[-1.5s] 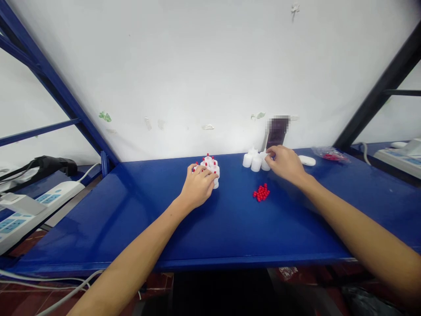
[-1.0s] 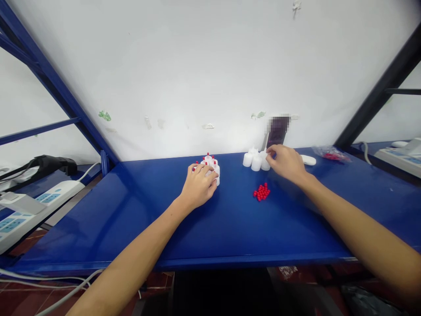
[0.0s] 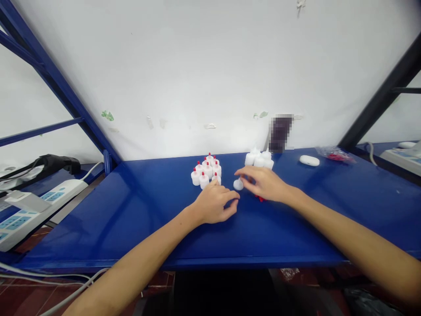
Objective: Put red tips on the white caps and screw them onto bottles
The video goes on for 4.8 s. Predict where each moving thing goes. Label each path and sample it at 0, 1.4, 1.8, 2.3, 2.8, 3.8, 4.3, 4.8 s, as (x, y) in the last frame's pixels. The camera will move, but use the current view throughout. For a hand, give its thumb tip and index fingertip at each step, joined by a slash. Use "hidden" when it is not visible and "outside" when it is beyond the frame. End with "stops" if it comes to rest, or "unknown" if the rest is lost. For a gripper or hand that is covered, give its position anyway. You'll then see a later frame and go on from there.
white nozzle cap: (238, 184) (237, 188) (238, 190) (236, 194) (235, 196) (232, 197) (233, 197) (227, 183)
left hand: (235, 202)/(238, 201) (231, 200)/(242, 187) (233, 201)/(242, 194) (233, 201)/(242, 197) (233, 203)/(238, 200) (230, 199)/(236, 198) (230, 199)/(237, 199) (225, 182)/(225, 182)
right hand: (243, 179)/(235, 178) (270, 185)/(279, 191) (242, 178)/(245, 182) (239, 186)/(239, 188) (244, 189)/(239, 184) (255, 192)/(261, 193) (249, 184)/(251, 188) (243, 183)/(244, 187)

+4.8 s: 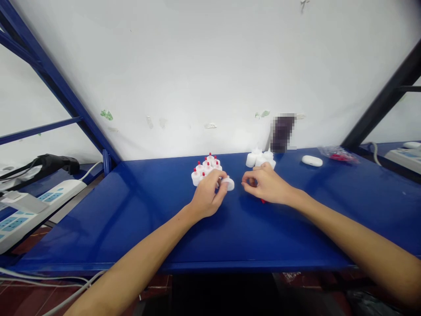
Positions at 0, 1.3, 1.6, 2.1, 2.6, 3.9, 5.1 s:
white nozzle cap: (228, 183) (230, 188) (234, 192) (234, 196) (235, 195) (227, 188) (207, 175)
left hand: (226, 183)/(227, 182) (228, 190)/(227, 191) (234, 194)/(232, 194) (233, 196)/(232, 196) (233, 196)/(233, 197) (231, 184)/(229, 191) (213, 170)/(214, 171)
right hand: (245, 184)/(246, 187) (239, 184)/(235, 182) (240, 185)/(235, 183) (242, 187)/(238, 184) (241, 188)/(237, 186) (246, 187)/(239, 189) (272, 157)/(275, 158)

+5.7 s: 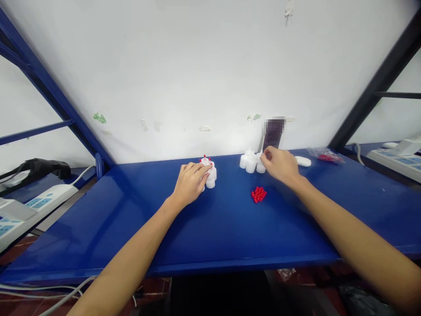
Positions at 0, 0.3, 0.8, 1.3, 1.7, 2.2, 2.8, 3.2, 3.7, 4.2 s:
white nozzle cap: (261, 163) (261, 162) (236, 185) (232, 189) (232, 188) (233, 189) (229, 187) (225, 190) (223, 187) (227, 202)
left hand: (207, 174)/(212, 168) (206, 174)/(209, 168) (207, 173)/(210, 164) (208, 177)/(217, 172) (208, 187)/(217, 185) (211, 183)/(215, 179) (232, 200)/(232, 184) (232, 192)/(231, 197) (231, 187)/(228, 197) (238, 199)/(226, 213)
right hand: (264, 156)/(264, 157) (261, 155)/(261, 157) (239, 181)/(238, 183) (235, 186)/(234, 188) (235, 185)/(234, 188) (235, 187)/(234, 189) (234, 187)/(230, 187) (253, 173)/(255, 176) (268, 186)/(264, 188) (265, 191)/(259, 188)

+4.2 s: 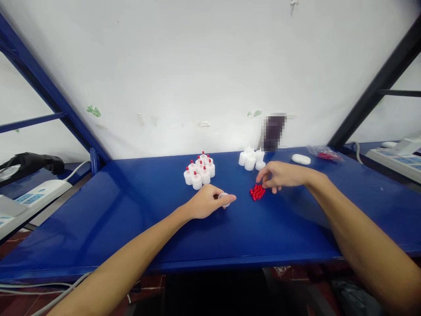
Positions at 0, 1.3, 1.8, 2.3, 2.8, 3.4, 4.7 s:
white nozzle cap: (224, 199) (221, 187) (222, 186) (228, 193) (230, 196) (224, 199) (217, 189)
white nozzle cap: (261, 165) (261, 165) (261, 165) (261, 165) (261, 165) hidden (247, 180)
small red tip: (261, 184) (227, 185) (229, 192) (230, 200) (232, 204) hidden (217, 185)
left hand: (236, 197)/(223, 211) (231, 192)/(231, 190) (231, 196)/(230, 184) (236, 205)/(234, 197) (239, 209)/(236, 205) (224, 193)/(224, 187) (235, 216)/(232, 222)
right hand: (262, 189)/(257, 185) (228, 189)/(225, 188) (230, 192)/(220, 189) (227, 198)/(230, 190) (228, 200)/(237, 196) (246, 168)/(249, 173) (248, 170)/(249, 173)

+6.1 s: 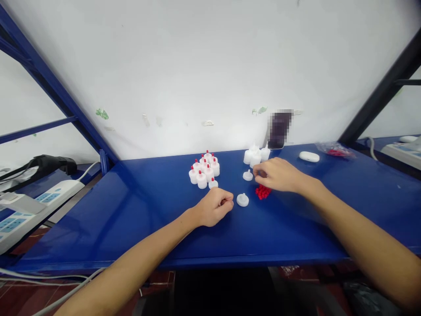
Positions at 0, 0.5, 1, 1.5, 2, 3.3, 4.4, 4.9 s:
white nozzle cap: (243, 199) (243, 199) (243, 199) (242, 199) (237, 198) (233, 184) (237, 187) (240, 191)
small red tip: hidden hidden (245, 188) (241, 189) (237, 187) (237, 188) (238, 195) (240, 198)
left hand: (232, 206)/(219, 206) (235, 206)/(223, 210) (238, 200)/(226, 209) (244, 205)/(237, 199) (239, 197)/(236, 195) (238, 191)/(236, 177) (241, 202)/(240, 181) (243, 203)/(246, 190)
right hand: (257, 176)/(258, 179) (259, 183)/(270, 189) (249, 190)/(254, 195) (245, 193)/(254, 197) (237, 187)/(247, 192) (236, 190)/(236, 189) (233, 194)/(240, 185) (237, 192)/(244, 190)

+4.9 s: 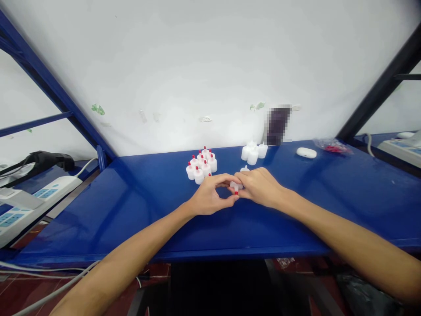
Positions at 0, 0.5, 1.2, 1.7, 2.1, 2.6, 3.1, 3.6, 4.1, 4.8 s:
white nozzle cap: (236, 186) (209, 164) (205, 169) (202, 170) hidden hidden hidden hidden hidden hidden
white nozzle cap: (245, 170) (245, 170) (245, 170) (245, 170) (245, 170) (245, 170) (245, 170) (239, 173) (230, 170) (227, 175)
small red tip: hidden hidden hidden hidden hidden (248, 161) (245, 163) (241, 166) (237, 165) (235, 174)
left hand: (238, 198)/(242, 185) (213, 170)/(216, 169) (209, 170)/(210, 169) (208, 167)/(207, 171) (240, 205)/(229, 215) (233, 194)/(223, 203) (229, 199)/(225, 205) (230, 200)/(230, 205) (234, 184)/(237, 184) (234, 189)/(241, 177)
right hand: (233, 188)/(240, 186) (243, 166)/(243, 162) (247, 165)/(251, 171) (247, 168)/(249, 170) (252, 171)/(256, 174) (250, 164)/(249, 165) (247, 165)/(246, 164) (243, 169)/(240, 168) (237, 171)/(235, 169) (233, 179)/(231, 176)

